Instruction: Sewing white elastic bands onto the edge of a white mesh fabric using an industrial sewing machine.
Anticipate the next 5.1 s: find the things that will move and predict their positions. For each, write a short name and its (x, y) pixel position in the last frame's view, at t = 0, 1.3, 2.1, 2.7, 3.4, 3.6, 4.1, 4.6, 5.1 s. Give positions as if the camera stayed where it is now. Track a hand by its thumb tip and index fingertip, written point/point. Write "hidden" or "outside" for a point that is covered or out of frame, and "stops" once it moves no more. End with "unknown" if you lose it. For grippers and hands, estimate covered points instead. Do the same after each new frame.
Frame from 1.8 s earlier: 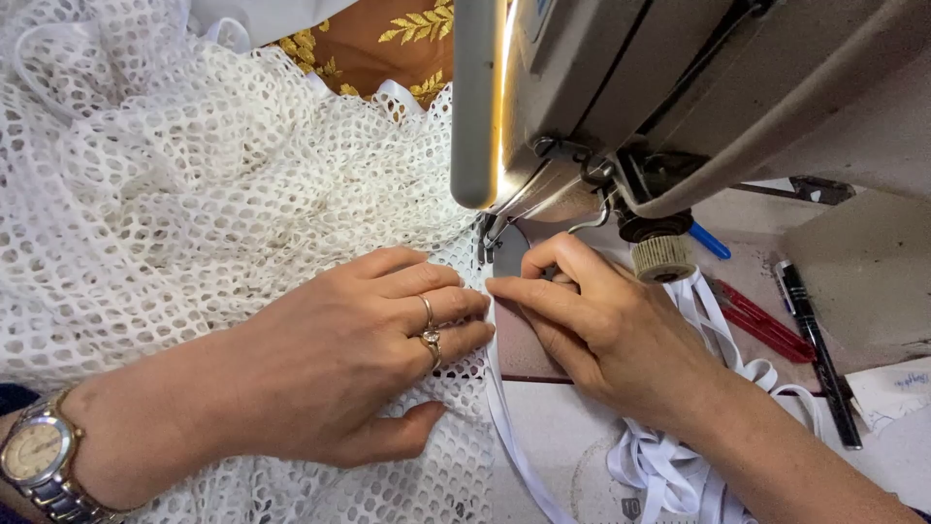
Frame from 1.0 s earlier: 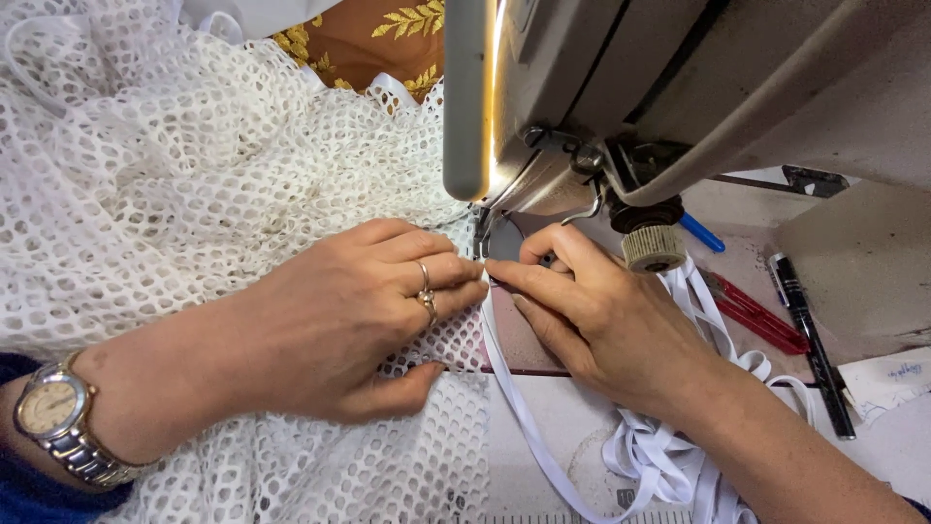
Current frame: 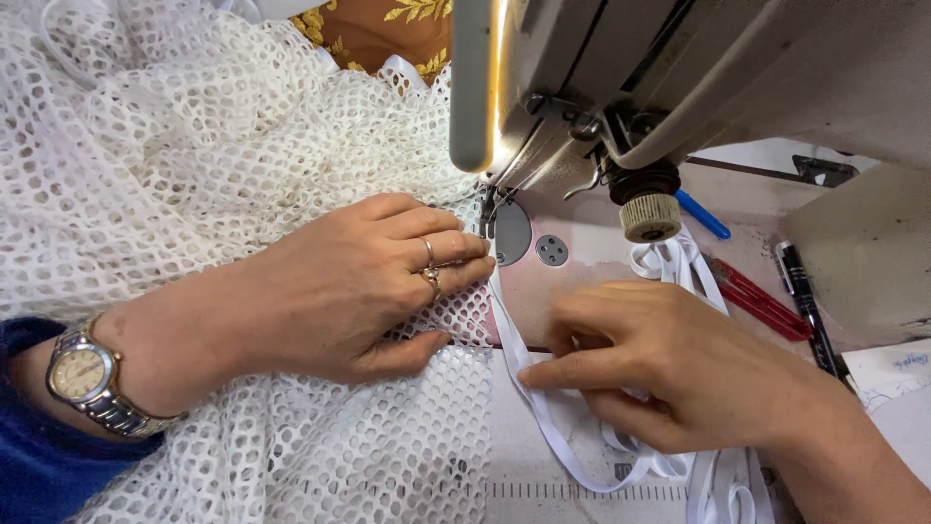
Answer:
white mesh fabric: (244, 204) (258, 217) (251, 223) (253, 226) (258, 217) (264, 215) (266, 212) (262, 201) (265, 197)
long white elastic band: (652, 457) (639, 462) (621, 458) (617, 458) (642, 437) (643, 438) (652, 444) (651, 426) (653, 428)
left hand: (449, 346)/(493, 266) (460, 452)/(458, 338) (458, 448)/(472, 329) (461, 449)/(463, 338) (460, 448)/(478, 343) (459, 448)/(477, 341) (468, 443)/(491, 325) (464, 431)/(479, 313) (461, 421)/(489, 306)
right hand: (574, 379)/(519, 381) (551, 389)/(511, 388) (548, 389)/(504, 386) (545, 387)/(506, 386) (552, 330)/(506, 323) (552, 330)/(502, 323) (544, 342)/(503, 324) (555, 293)/(508, 269) (534, 293)/(497, 265)

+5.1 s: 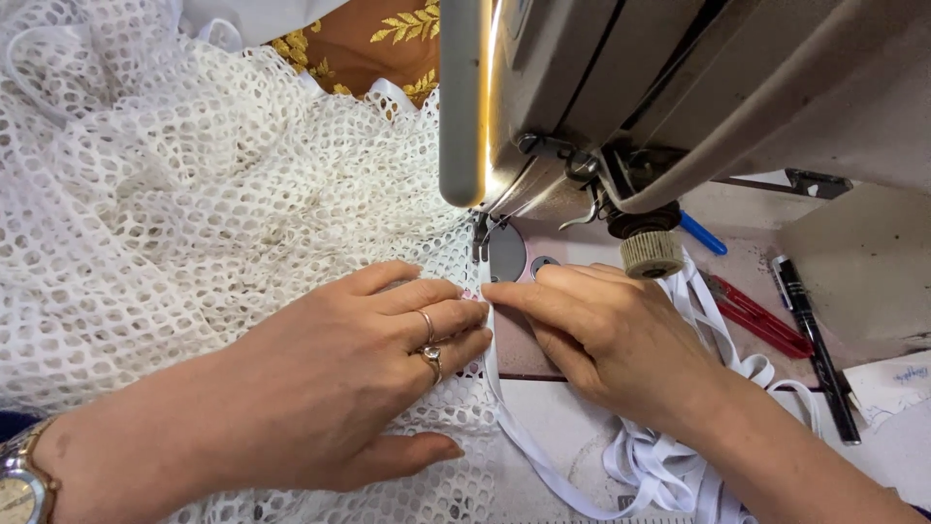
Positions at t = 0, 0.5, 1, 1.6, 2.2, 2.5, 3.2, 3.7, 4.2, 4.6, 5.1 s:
white mesh fabric: (240, 233) (249, 230) (245, 228) (240, 227) (218, 240) (216, 244) (226, 245) (232, 249) (238, 246) stops
long white elastic band: (652, 463) (649, 457) (649, 459) (649, 460) (666, 506) (630, 481) (618, 478) (616, 478) (610, 481) (606, 480) (602, 484)
left hand: (454, 458)/(480, 336) (451, 433)/(480, 323) (452, 410)/(486, 303) (454, 386)/(481, 287) (468, 414)/(491, 351) (492, 435)/(508, 396) outside/(416, 424) (458, 395)/(428, 398) (462, 443)/(489, 331) (438, 434)/(474, 330) (436, 429)/(483, 339)
right hand: (526, 320)/(487, 292) (524, 310)/(486, 276) (524, 309)/(487, 274) (529, 311)/(491, 277) (590, 467)/(629, 454) outside/(560, 512) (546, 353)/(482, 341) (545, 382)/(505, 373) (548, 387)/(518, 390) (539, 396)/(513, 385) (536, 398)/(507, 386)

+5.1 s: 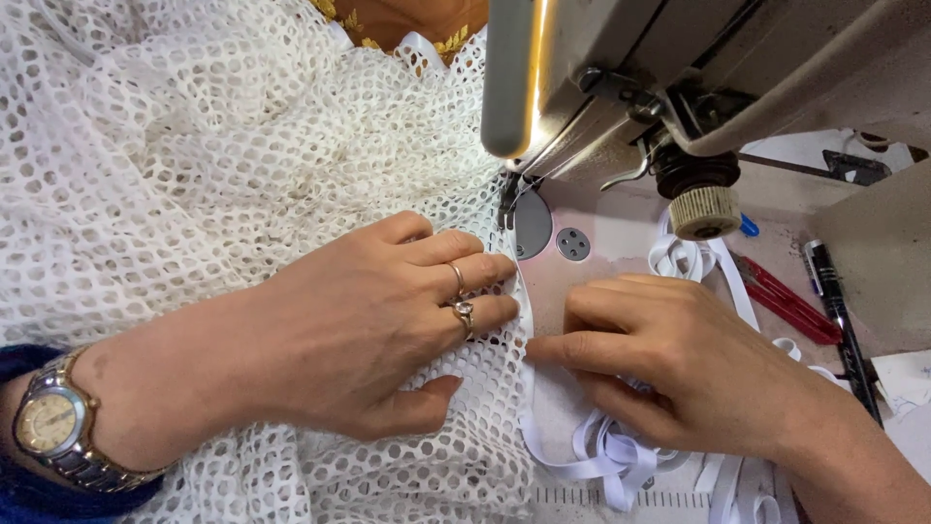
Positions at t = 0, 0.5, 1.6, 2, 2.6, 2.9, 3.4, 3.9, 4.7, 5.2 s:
white mesh fabric: (266, 207) (270, 207) (273, 206) (266, 199) (268, 182) (275, 181) (280, 180) (268, 186) (247, 202) (258, 203)
long white elastic band: (626, 457) (622, 456) (627, 447) (630, 446) (640, 424) (638, 429) (640, 429) (640, 428) (625, 419) (728, 443)
left hand: (456, 397)/(507, 310) (448, 392)/(505, 326) (453, 366)/(499, 323) (463, 364)/(492, 306) (456, 361)/(503, 298) (446, 352)/(504, 300) (444, 341)/(498, 284) (450, 313)/(503, 264) (526, 412)/(539, 387) (542, 433)/(517, 395)
right hand: (561, 370)/(531, 357) (560, 372)/(528, 354) (568, 329)/(518, 315) (564, 340)/(521, 313) (563, 290)/(518, 255) (557, 291)/(516, 256) (551, 286)/(513, 248) (553, 285)/(516, 243) (582, 434)/(607, 430) (751, 404)/(724, 390)

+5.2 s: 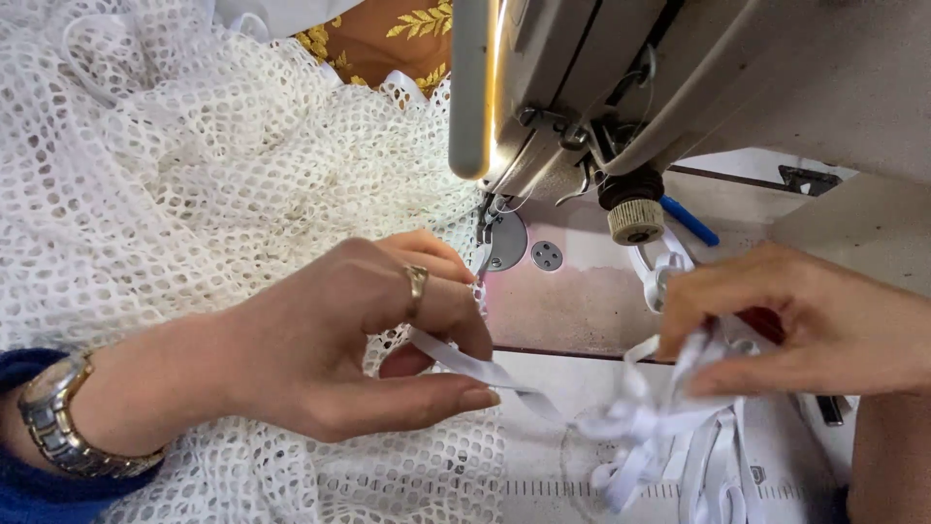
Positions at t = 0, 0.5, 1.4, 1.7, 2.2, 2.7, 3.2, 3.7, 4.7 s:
long white elastic band: (662, 419) (692, 356) (681, 341) (669, 434) (653, 428) (644, 434) (646, 440) stops
left hand: (489, 407)/(473, 379) (488, 419)/(491, 409) (461, 401)/(437, 363) (388, 367)/(413, 362) (441, 332)/(452, 328) (471, 341)/(478, 335) (456, 416)/(484, 335) (470, 338)/(455, 343) (465, 327)/(473, 295)
right hand: (695, 392)/(673, 380) (723, 371)/(659, 306) (537, 515)/(521, 451) (603, 472)/(647, 458) (537, 337)/(522, 334) (535, 329)/(492, 300) (557, 344)/(501, 326) (539, 349)/(500, 336) (538, 351)/(504, 340)

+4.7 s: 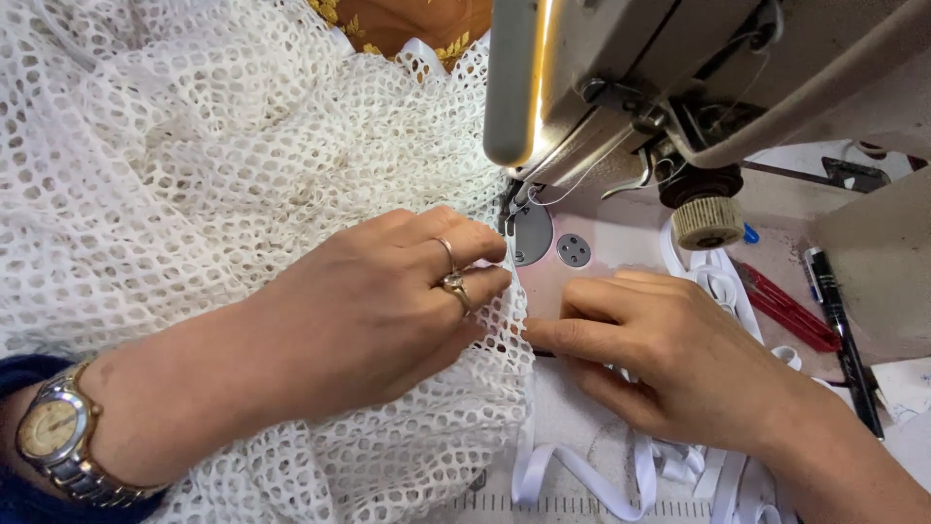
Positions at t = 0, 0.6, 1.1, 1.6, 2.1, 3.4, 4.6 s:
white mesh fabric: (268, 210) (266, 211) (267, 213) (270, 211) (273, 210) (264, 208) (276, 186)
long white elastic band: (681, 460) (679, 463) (676, 462) (675, 464) (676, 469) (680, 454) (686, 440)
left hand: (486, 325)/(495, 291) (444, 345)/(480, 302) (453, 351)/(501, 302) (459, 347)/(506, 308) (487, 334)/(479, 327) (507, 340)/(473, 331) (452, 345)/(493, 312)
right hand: (563, 353)/(526, 340) (558, 356)/(514, 334) (557, 356)/(512, 332) (559, 367)/(522, 347) (553, 375)/(515, 358) (561, 337)/(517, 320) (554, 291)/(513, 252)

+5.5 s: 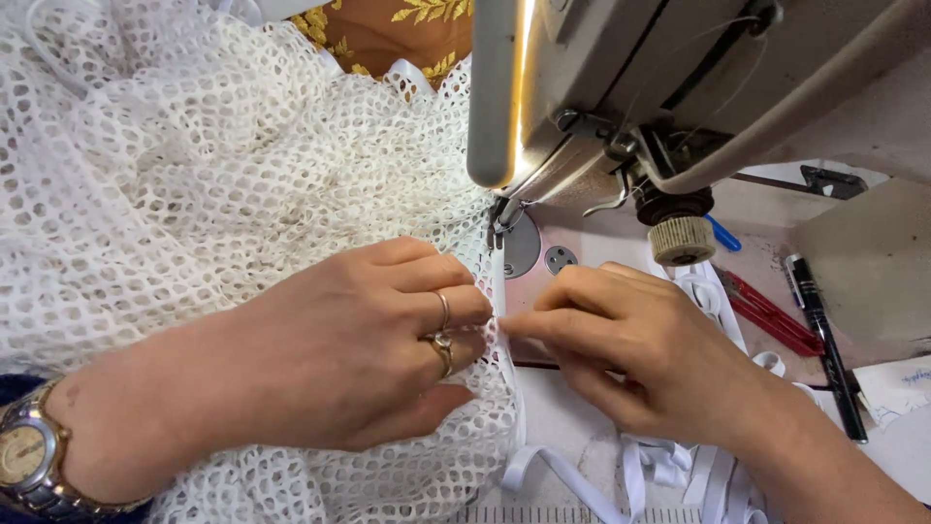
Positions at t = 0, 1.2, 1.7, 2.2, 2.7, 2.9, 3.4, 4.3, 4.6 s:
left hand: (478, 404)/(460, 354) (496, 388)/(437, 366) (472, 433)/(478, 318) (476, 432)/(484, 321) (475, 437)/(470, 334) (474, 435)/(476, 330) (471, 436)/(468, 335) (471, 429)/(479, 328) (470, 425)/(482, 324)
right hand: (556, 340)/(503, 330) (556, 365)/(515, 354) (551, 369)/(512, 356) (546, 368)/(513, 358) (547, 371)/(514, 356) (547, 369)/(514, 355) (555, 358)/(516, 356) (555, 333)/(504, 317) (556, 331)/(501, 317)

